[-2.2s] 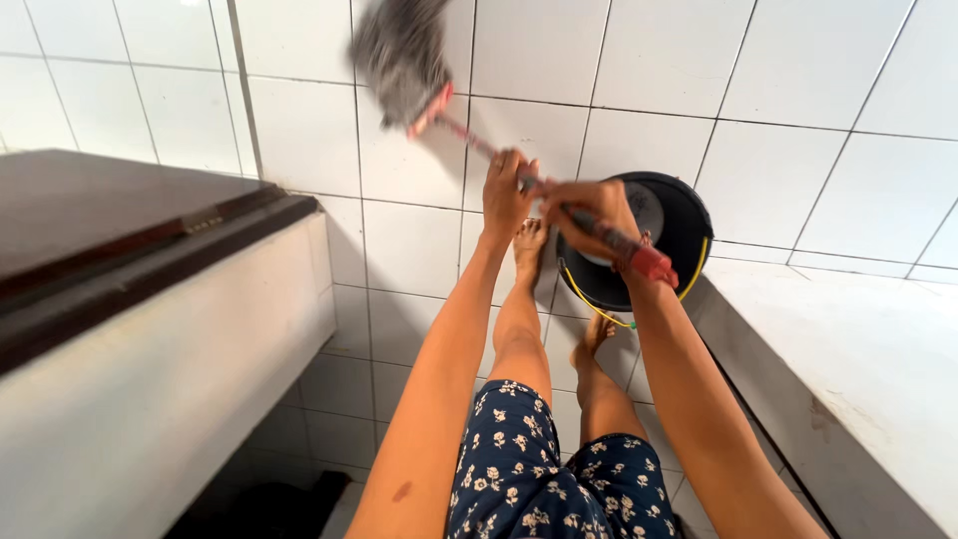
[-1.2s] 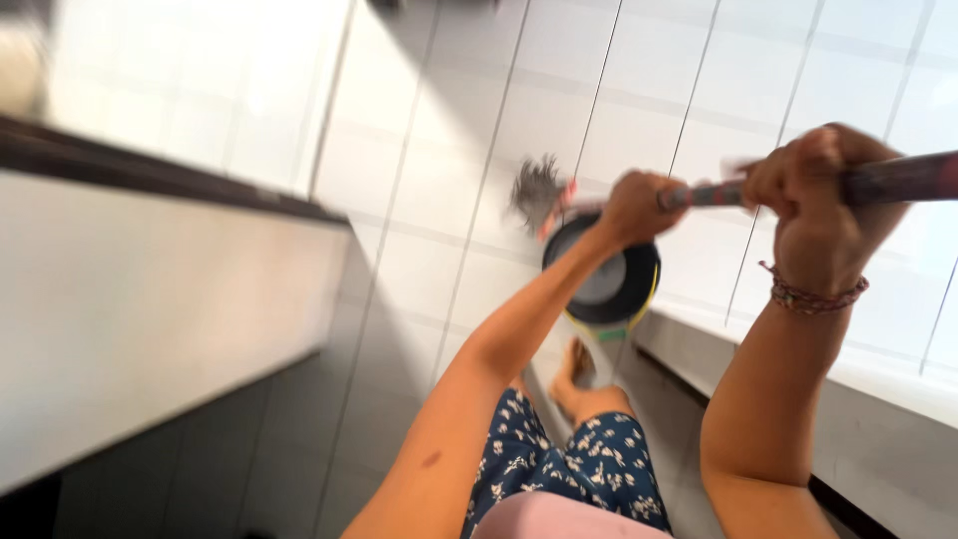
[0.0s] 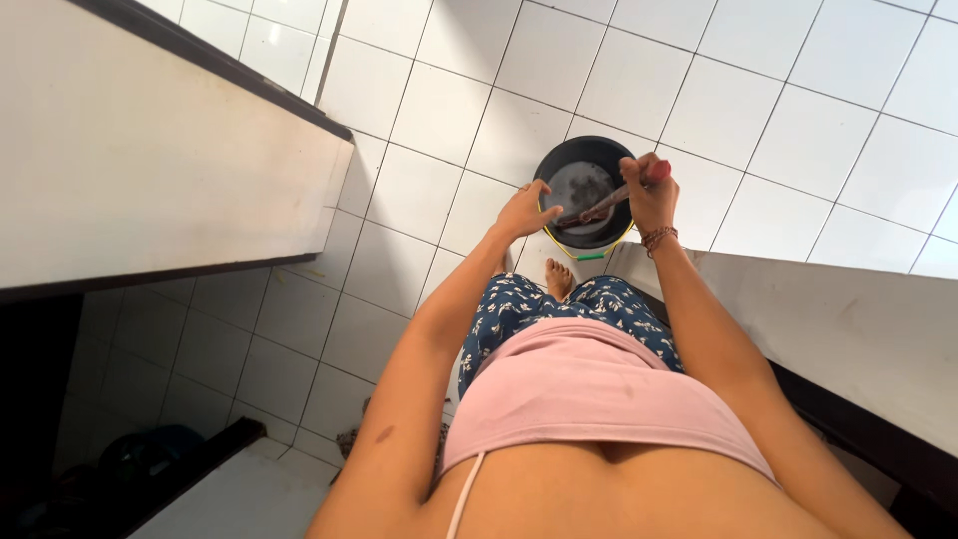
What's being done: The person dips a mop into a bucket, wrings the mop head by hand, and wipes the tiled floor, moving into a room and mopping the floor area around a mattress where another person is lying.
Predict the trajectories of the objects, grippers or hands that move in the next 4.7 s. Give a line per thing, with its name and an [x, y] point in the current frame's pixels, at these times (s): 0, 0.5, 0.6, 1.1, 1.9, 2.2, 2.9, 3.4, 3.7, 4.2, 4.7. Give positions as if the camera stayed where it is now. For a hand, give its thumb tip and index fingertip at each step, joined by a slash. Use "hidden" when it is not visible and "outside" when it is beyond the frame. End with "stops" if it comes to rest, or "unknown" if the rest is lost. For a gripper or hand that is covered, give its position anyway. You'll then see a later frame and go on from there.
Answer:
string mop with red and grey handle: [617, 196] [646, 162] [657, 146] [596, 67] [517, 232] [518, 241] [519, 232] [520, 228] [512, 241] [505, 244] [507, 249]
left hand: [560, 212]/[547, 192] [561, 206]/[556, 190] [581, 202]/[574, 173] [623, 132]/[613, 150] [592, 193]/[584, 205] [597, 190]/[584, 200] [591, 196]/[576, 206] [581, 197]/[567, 205] [582, 196]/[564, 200] [569, 201]/[551, 204] [570, 200]/[552, 202]
right hand: [628, 161]/[632, 181] [666, 128]/[678, 120] [682, 112]/[697, 101] outside [629, 182]/[601, 170] [610, 197]/[588, 187] [611, 178]/[596, 176] [616, 166]/[598, 171] [609, 181]/[604, 186] [622, 171]/[603, 173] [593, 181]/[595, 185]

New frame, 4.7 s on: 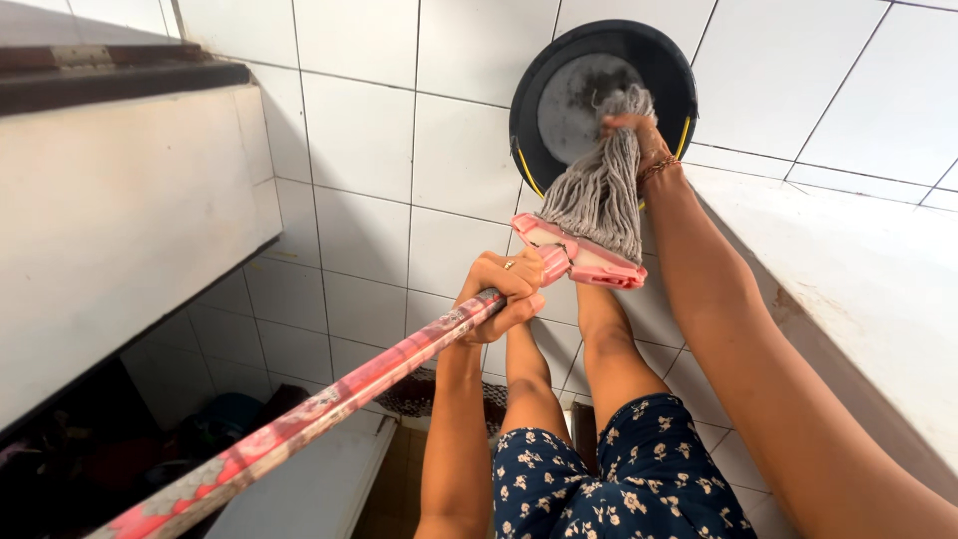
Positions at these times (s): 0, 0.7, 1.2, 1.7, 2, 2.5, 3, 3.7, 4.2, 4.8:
string mop with red and grey handle: [467, 316] [476, 313] [366, 359] outside outside outside [152, 431] [130, 417] [203, 389] [161, 434]
left hand: [538, 303]/[508, 304] [531, 311]/[492, 315] [267, 444]/[291, 437] outside outside outside [187, 404]/[171, 396] [180, 422]/[182, 414] [223, 368]/[252, 357] [186, 422]/[191, 413]
right hand: [608, 115]/[612, 118] [640, 101]/[636, 114] [614, 97]/[591, 111] [322, 309]/[322, 307] [256, 376]/[269, 365] [46, 441]/[76, 413] [158, 447]/[164, 445] [144, 413]/[145, 416] [199, 409]/[217, 412] [161, 439]/[163, 444]

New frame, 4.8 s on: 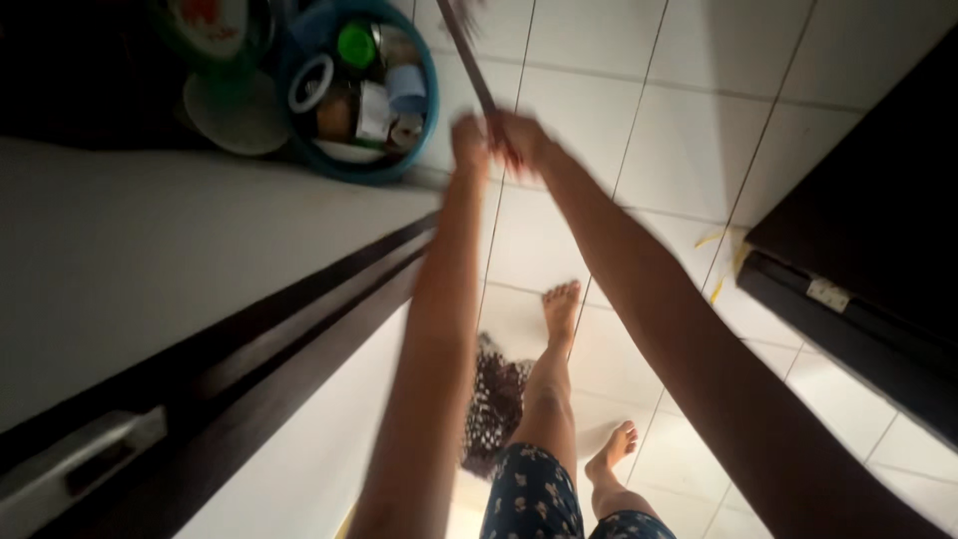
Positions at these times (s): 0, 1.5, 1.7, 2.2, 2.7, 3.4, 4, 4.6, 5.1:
string mop with red and grey handle: [472, 72] [721, 197] [717, 340] [837, 187] [744, 263] [657, 435] [590, 336] [723, 485] outside
left hand: [485, 112]/[488, 106] [727, 297]/[713, 264] [701, 457]/[686, 421] [815, 221]/[809, 211] [703, 317]/[691, 324] [671, 475]/[667, 484] [598, 349]/[594, 352] [717, 495]/[705, 471] outside
right hand: [490, 108]/[488, 123] [724, 309]/[704, 316] [727, 508]/[714, 487] [804, 261]/[793, 246] [727, 366]/[704, 355] outside [604, 462]/[603, 467] outside outside

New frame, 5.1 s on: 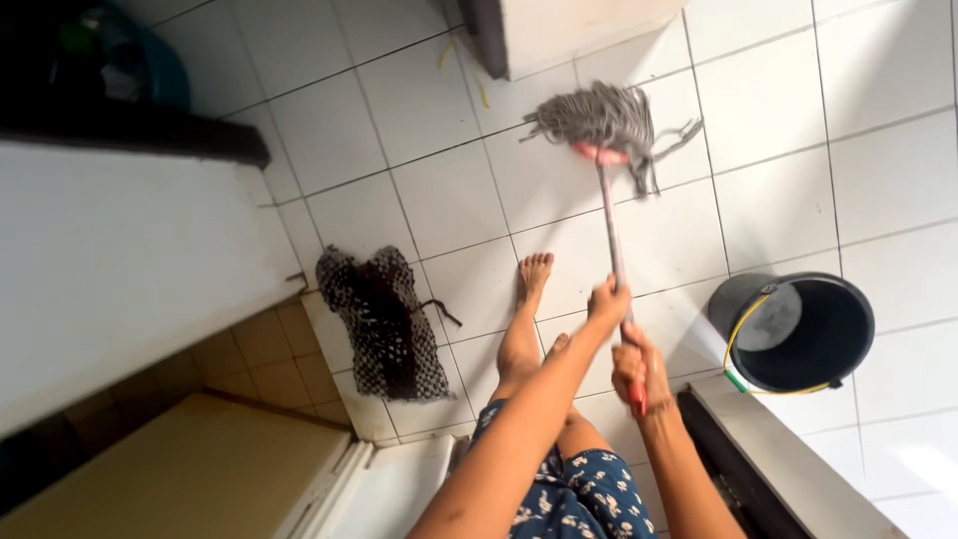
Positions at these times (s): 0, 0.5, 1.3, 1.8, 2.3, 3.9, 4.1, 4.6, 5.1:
string mop with red and grey handle: [611, 225] [667, 216] [769, 257] [708, 272] [559, 331] [439, 414] [418, 414] [382, 427] [374, 417]
black bucket with yellow handle: [792, 331] [792, 331] [792, 331] [791, 328] [773, 329] [315, 361] [278, 380] [267, 374] [257, 368]
left hand: [628, 287]/[625, 283] [657, 268]/[644, 269] [746, 282]/[747, 294] [686, 289]/[693, 292] [527, 368]/[538, 368] [441, 449]/[453, 442] [416, 437]/[429, 428] [377, 442]/[383, 426] [348, 433]/[370, 427]
right hand: [631, 329]/[635, 335] [661, 310]/[660, 324] [733, 376]/[728, 374] [719, 371]/[717, 374] [758, 346]/[760, 347] [296, 403]/[290, 403] [239, 379]/[241, 375] unknown

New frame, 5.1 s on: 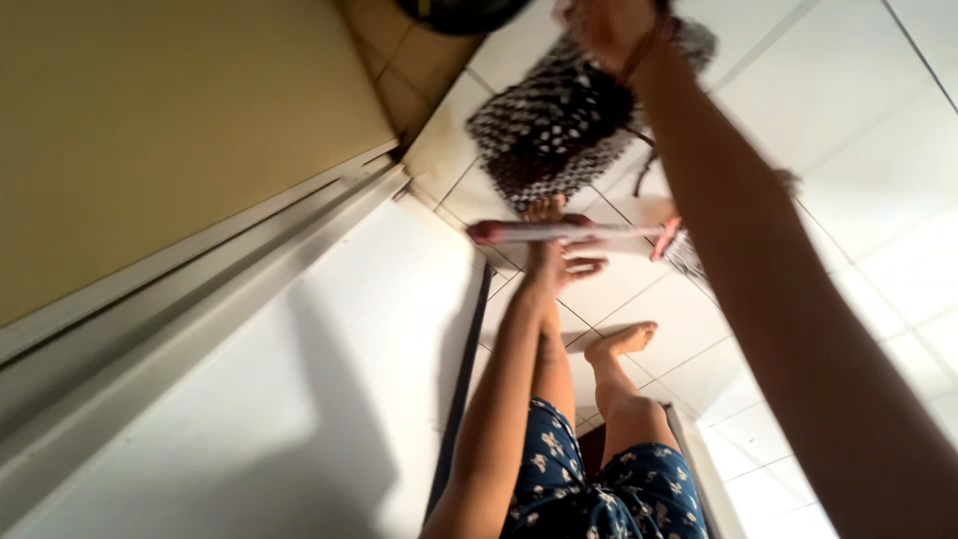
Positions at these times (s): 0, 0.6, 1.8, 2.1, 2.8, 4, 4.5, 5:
string mop with red and grey handle: [617, 232] [775, 348] [808, 255] [774, 377] [804, 438] [737, 499] [711, 471] [787, 478]
left hand: [555, 206]/[584, 229] [833, 409]/[806, 409] [770, 278]/[742, 246] [710, 422]/[691, 403] [723, 445]/[709, 422] [673, 481]/[677, 458] [650, 480]/[642, 459] [747, 461]/[736, 449]

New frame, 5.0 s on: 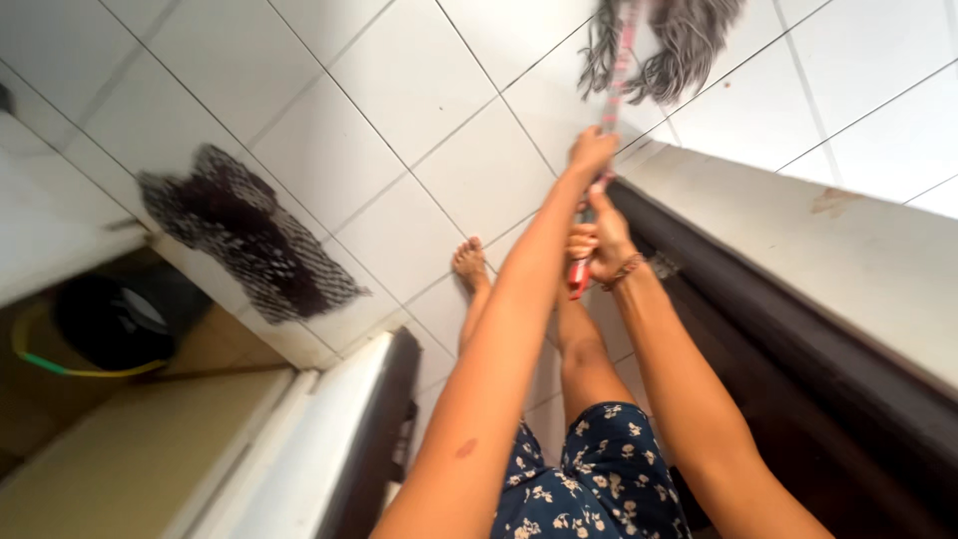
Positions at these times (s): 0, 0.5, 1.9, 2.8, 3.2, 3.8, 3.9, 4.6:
string mop with red and grey handle: [612, 108] [580, 161] outside [403, 257] [412, 277] [456, 314] [419, 353] [600, 339]
left hand: [616, 136]/[611, 138] [596, 220]/[593, 210] [548, 78]/[553, 91] [480, 257]/[479, 262] [520, 248]/[514, 255] [558, 300]/[550, 304] [500, 317]/[494, 325] [681, 296]/[670, 305]
right hand: [597, 187]/[586, 217] [595, 290]/[592, 310] [587, 149]/[578, 163] [493, 323]/[485, 297] [574, 304]/[558, 308] [596, 445]/[605, 453] [536, 444]/[535, 431] [735, 504]/[754, 523]

